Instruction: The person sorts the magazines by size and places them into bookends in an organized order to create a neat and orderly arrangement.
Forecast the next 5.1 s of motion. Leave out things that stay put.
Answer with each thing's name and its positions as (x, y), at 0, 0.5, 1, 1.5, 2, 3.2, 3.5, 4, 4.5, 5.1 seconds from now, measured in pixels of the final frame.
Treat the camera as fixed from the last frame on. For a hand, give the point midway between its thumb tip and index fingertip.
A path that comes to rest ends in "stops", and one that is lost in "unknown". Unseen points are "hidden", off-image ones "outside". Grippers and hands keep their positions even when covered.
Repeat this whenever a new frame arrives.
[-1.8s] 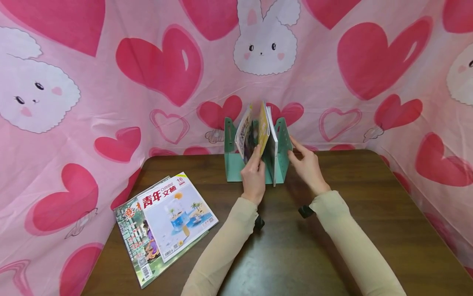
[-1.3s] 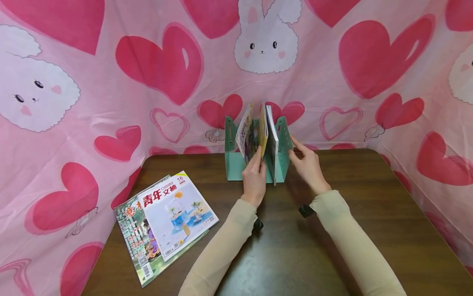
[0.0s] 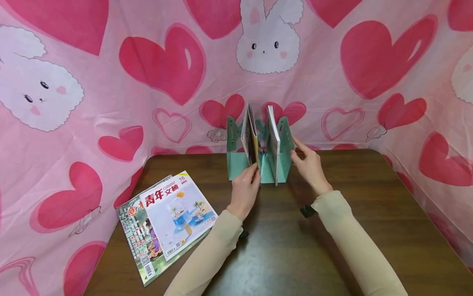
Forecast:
white magazine with red title: (180, 215) (180, 215) (180, 215) (180, 215) (180, 215) (181, 212) (182, 211) (183, 210) (184, 207) (183, 194)
left hand: (259, 168) (252, 176) (228, 180) (196, 188) (166, 206) (149, 206) (153, 210) (154, 206) (157, 201) (157, 192)

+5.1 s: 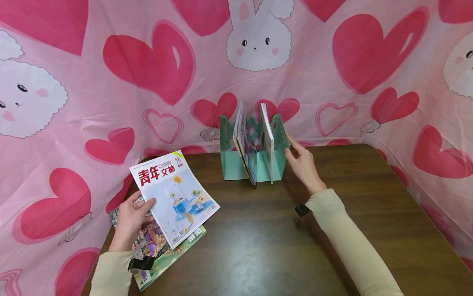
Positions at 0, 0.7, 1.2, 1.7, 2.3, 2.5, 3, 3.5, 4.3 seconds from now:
white magazine with red title: (176, 197) (174, 186) (176, 183) (184, 182) (197, 183) (203, 185) (217, 183) (232, 174) (241, 156)
left hand: (149, 195) (153, 188) (158, 187) (165, 190) (177, 194) (183, 195) (198, 194) (214, 185) (232, 167)

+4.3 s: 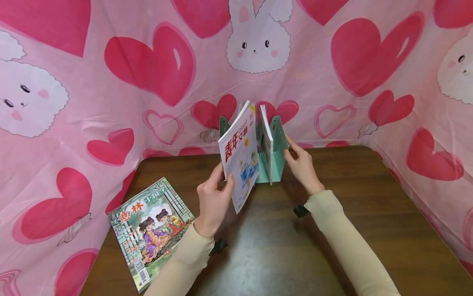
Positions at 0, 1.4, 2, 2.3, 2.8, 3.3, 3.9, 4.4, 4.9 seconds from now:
white magazine with red title: (241, 156) (248, 135) (255, 132) (254, 134) (257, 138) (256, 140) (248, 141) (246, 143) (245, 145)
left hand: (231, 167) (245, 149) (255, 144) (256, 146) (257, 153) (258, 156) (253, 160) (248, 165) (236, 167)

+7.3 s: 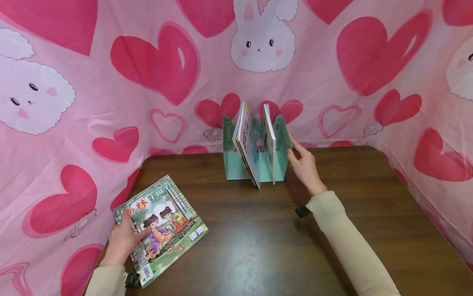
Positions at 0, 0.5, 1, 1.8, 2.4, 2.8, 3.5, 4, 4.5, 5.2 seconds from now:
green illustrated magazine: (160, 228) (161, 227) (163, 225) (174, 211) (163, 183) (171, 181) (184, 176) (192, 174) (191, 168) (203, 153)
left hand: (133, 224) (122, 224) (131, 226) (144, 203) (145, 195) (155, 195) (171, 194) (180, 188) (188, 181) (205, 163)
right hand: (290, 141) (290, 141) (290, 141) (290, 140) (290, 141) (290, 141) (286, 141) (284, 145) (286, 153) (286, 153)

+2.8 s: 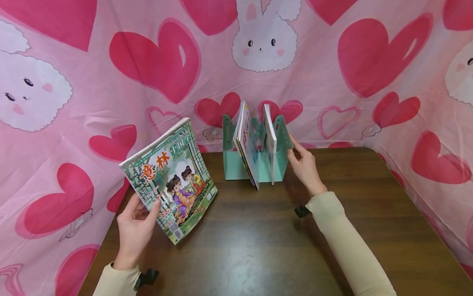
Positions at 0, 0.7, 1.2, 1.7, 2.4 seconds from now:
green illustrated magazine: (171, 181) (187, 176) (197, 172) (200, 165) (211, 150)
left hand: (153, 195) (170, 194) (180, 188) (188, 181) (205, 163)
right hand: (291, 141) (286, 142) (284, 146) (287, 154) (287, 154)

